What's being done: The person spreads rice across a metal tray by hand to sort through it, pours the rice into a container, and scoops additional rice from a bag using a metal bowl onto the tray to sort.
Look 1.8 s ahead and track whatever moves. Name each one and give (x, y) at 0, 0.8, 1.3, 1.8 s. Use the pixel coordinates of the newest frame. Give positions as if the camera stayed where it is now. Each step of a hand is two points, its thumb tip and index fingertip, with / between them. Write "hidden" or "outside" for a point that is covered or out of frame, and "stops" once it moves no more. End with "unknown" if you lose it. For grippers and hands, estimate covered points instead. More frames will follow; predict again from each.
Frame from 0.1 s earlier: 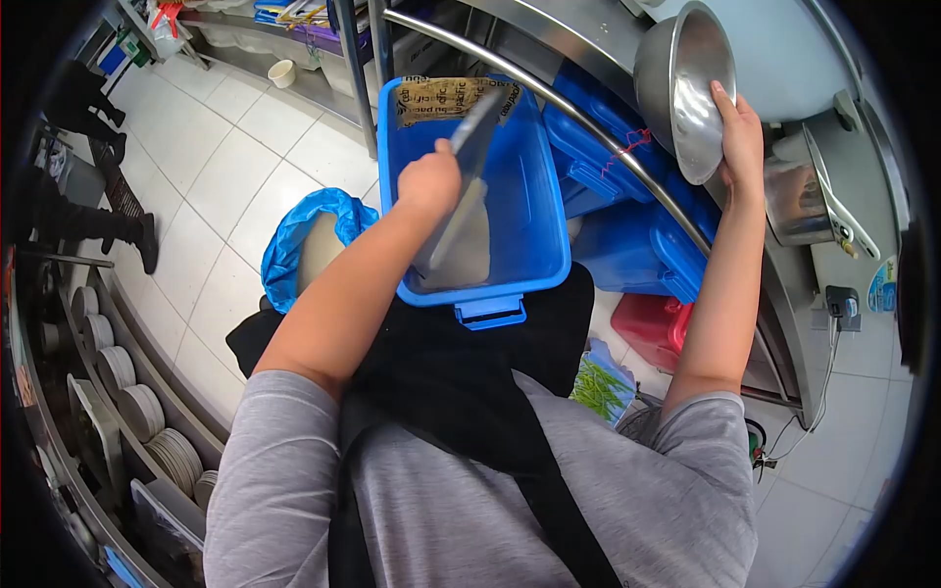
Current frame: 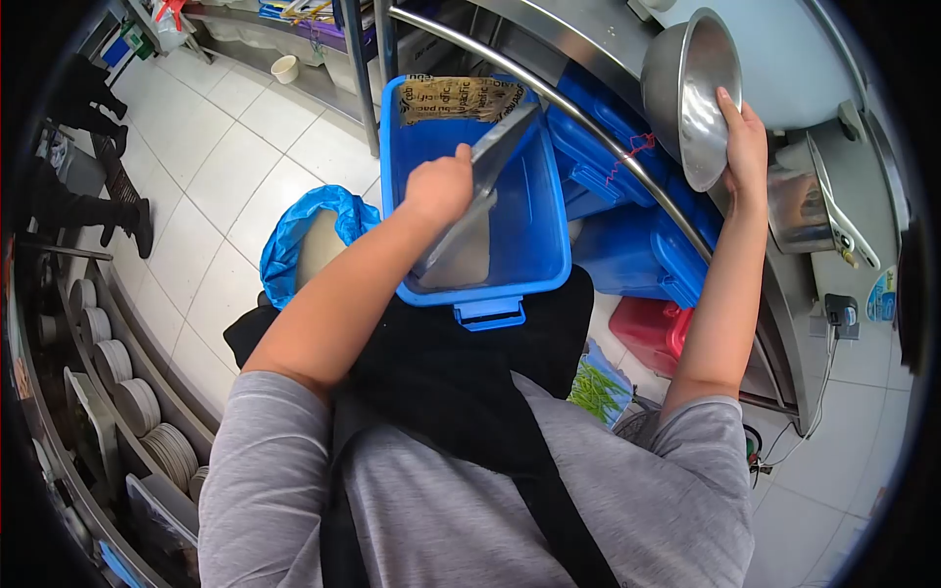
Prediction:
rectangular metal tray: (476, 182) (382, 164) (438, 218) (405, 209)
stainless steel bowl: (694, 100) (699, 101) (563, 154) (275, 240)
left hand: (450, 173)/(451, 157) (267, 179)/(277, 151) (347, 231)/(340, 211) (245, 264)/(241, 237)
right hand: (719, 89)/(706, 90) (718, 89)/(705, 88) (576, 120)/(571, 124) (384, 185)/(379, 196)

